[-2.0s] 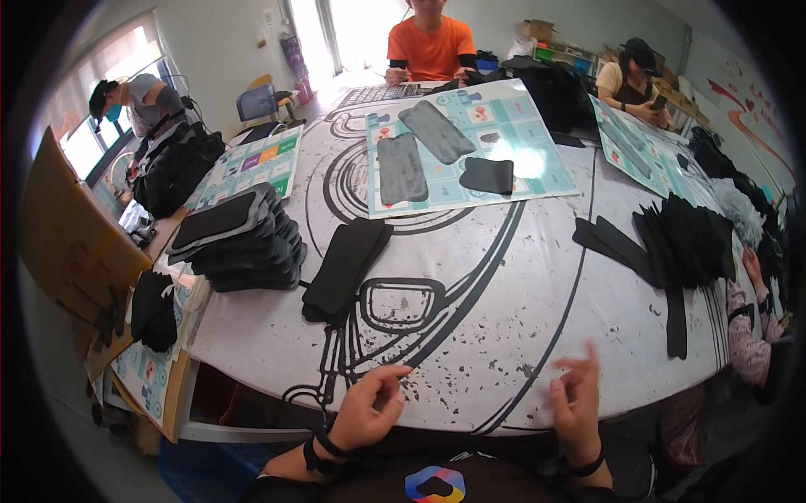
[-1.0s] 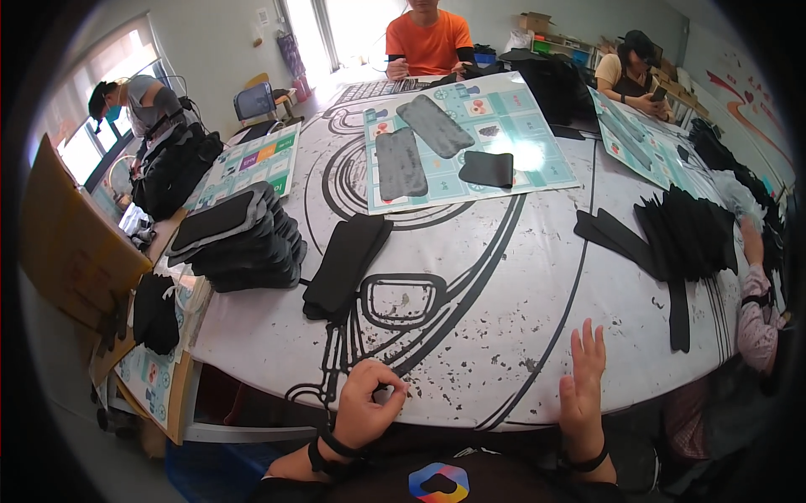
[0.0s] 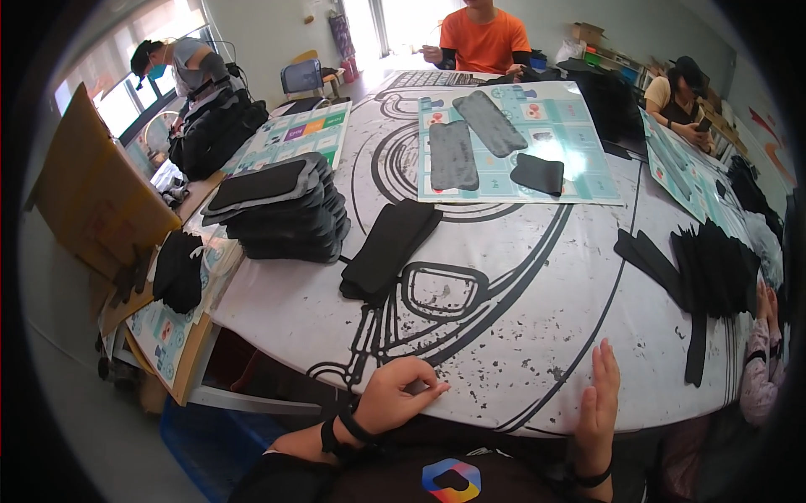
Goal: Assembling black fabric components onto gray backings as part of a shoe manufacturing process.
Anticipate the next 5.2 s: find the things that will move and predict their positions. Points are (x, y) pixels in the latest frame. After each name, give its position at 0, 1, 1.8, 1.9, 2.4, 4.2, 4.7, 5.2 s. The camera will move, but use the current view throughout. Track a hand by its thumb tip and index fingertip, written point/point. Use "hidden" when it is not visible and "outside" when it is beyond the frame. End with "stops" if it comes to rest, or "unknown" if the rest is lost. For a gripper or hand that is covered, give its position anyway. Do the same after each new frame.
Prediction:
left hand: (442, 389)/(430, 385) (443, 389)/(430, 388) (442, 388)/(425, 384) (442, 387)/(429, 383) (440, 388)/(428, 383) (439, 395)/(426, 392) (468, 377)/(439, 367) (473, 262)/(457, 254)
right hand: (590, 388)/(596, 351) (568, 394)/(565, 378) (562, 398)/(566, 377) (565, 398)/(580, 366) (570, 404)/(625, 353) unknown

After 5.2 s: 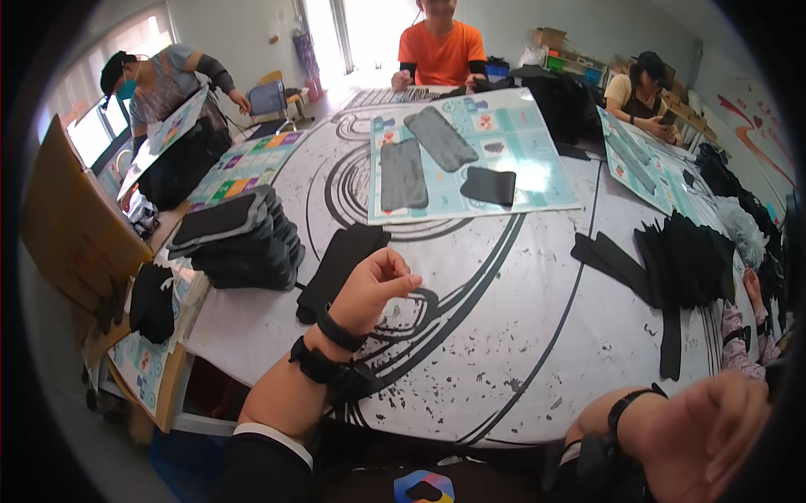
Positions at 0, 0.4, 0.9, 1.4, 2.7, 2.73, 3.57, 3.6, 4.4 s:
left hand: (417, 281)/(401, 275) (409, 281)/(406, 274) (406, 279)/(405, 272) (407, 279)/(406, 272) (404, 284)/(408, 265) (406, 284)/(410, 265) (427, 297)/(429, 277) (428, 297)/(429, 278) (436, 298)/(435, 279)

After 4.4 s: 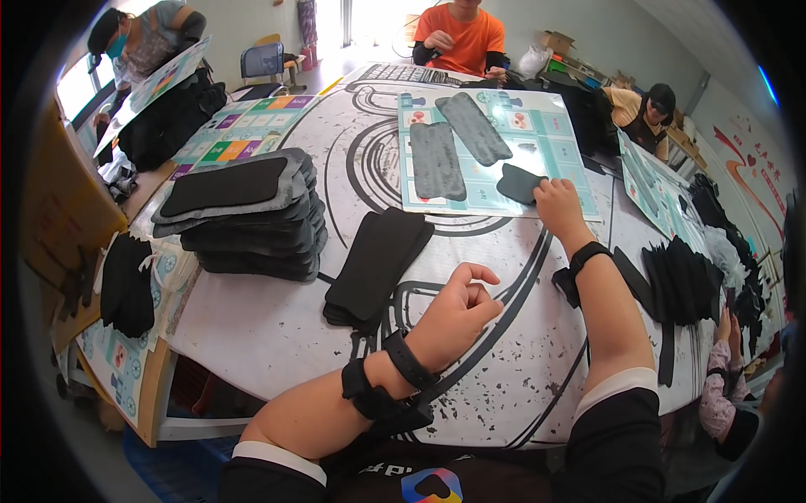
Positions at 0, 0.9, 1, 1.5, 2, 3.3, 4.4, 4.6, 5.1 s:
folded black fabric piece with gray underside: (521, 185) (525, 166) (523, 155) (518, 250) (519, 310) (511, 311) (521, 332) stops
left hand: (501, 305)/(495, 284) (496, 304)/(492, 285) (492, 302)/(487, 284) (496, 296)/(492, 284) (518, 347)/(508, 332) (513, 344)/(509, 341) (512, 351)/(505, 354) (487, 284)/(460, 236) (474, 341)/(474, 356)
right hand: (542, 200)/(541, 202) (544, 174)/(546, 172) (549, 165)/(548, 165) (568, 262)/(564, 259) (537, 335)/(542, 333) (520, 346)/(528, 331) (532, 341)/(533, 340) (544, 330)/(542, 335) (539, 330)/(538, 331)

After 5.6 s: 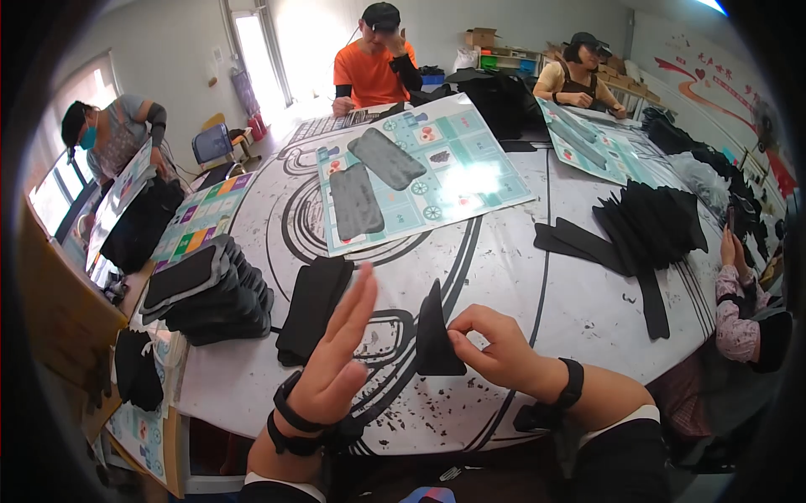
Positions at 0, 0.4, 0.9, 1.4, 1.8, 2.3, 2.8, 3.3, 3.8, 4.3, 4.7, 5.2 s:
folded black fabric piece with gray underside: (436, 337) (434, 348) (434, 342) (434, 346) (431, 348) (433, 351) (430, 346) (431, 354) (439, 372) stops
left hand: (346, 359)/(394, 315) (429, 354)/(426, 356) (360, 326)/(314, 250) (308, 338)/(340, 285) (420, 343)/(417, 354) (431, 366)/(418, 373) (422, 353)/(424, 361) (428, 368)/(417, 369) (434, 390)/(426, 386) (439, 393)/(420, 385) (433, 374)/(418, 379) (431, 371)/(414, 377)
right hand: (454, 339)/(455, 337) (445, 357)/(449, 351) (453, 343)/(456, 341) (447, 350)/(449, 347) (444, 353)/(446, 349) (441, 367)/(442, 361) (445, 353)/(445, 352) (442, 358)/(443, 355) (440, 362)/(443, 357) (439, 376)/(439, 368) stops

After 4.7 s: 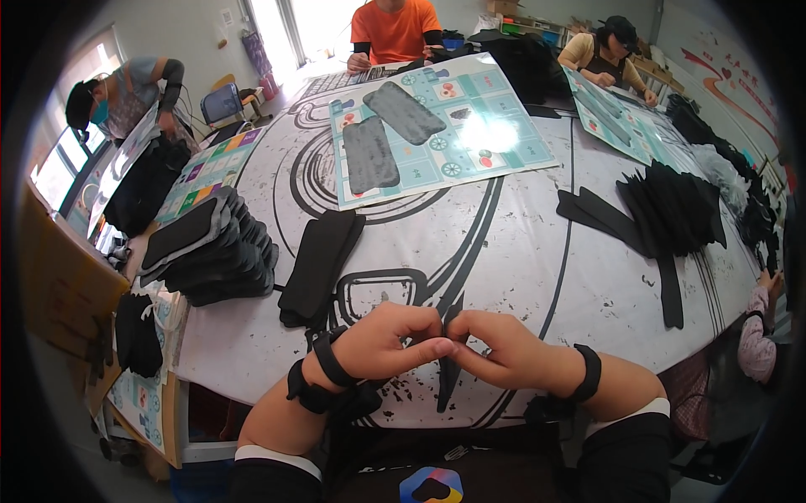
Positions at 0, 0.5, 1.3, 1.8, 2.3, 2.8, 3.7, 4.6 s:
folded black fabric piece with gray underside: (448, 345) (449, 343) (448, 332) (448, 314) (452, 314) (455, 330) (448, 351) (447, 301)
left hand: (448, 344)/(430, 348) (445, 340)/(426, 345) (432, 313)/(426, 328) (419, 290)/(423, 310) (412, 285)/(419, 305) (441, 323)/(442, 302) (440, 351)/(434, 337) (416, 288)/(421, 310)
right hand: (452, 350)/(454, 343) (450, 350)/(455, 342) (465, 311)/(458, 322) (476, 289)/(465, 303) (478, 286)/(468, 301) (482, 309)/(462, 310) (444, 331)/(448, 337) (494, 286)/(484, 299)

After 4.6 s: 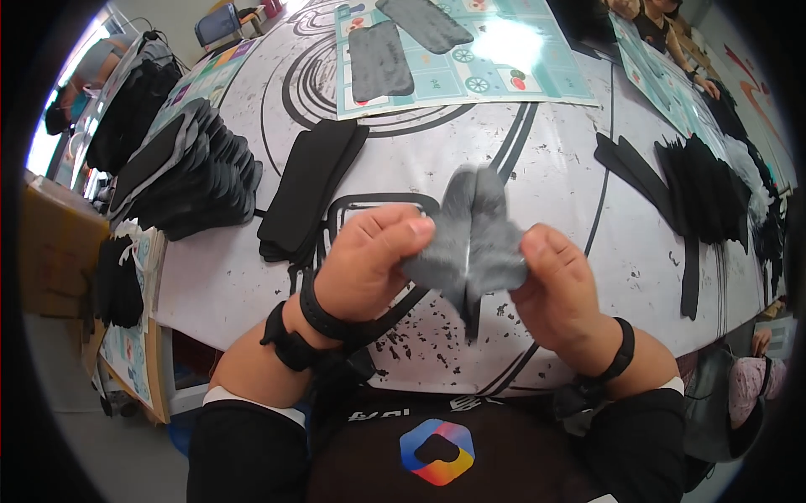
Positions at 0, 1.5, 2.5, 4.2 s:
folded black fabric piece with gray underside: (470, 248) (475, 268) (469, 285) (469, 295)
left hand: (431, 226)/(435, 256) (430, 243)/(463, 220) (462, 264)/(459, 263) (430, 237)/(464, 255)
right hand: (531, 236)/(517, 251) (540, 265)/(494, 220) (487, 281)/(486, 275) (526, 252)/(506, 261)

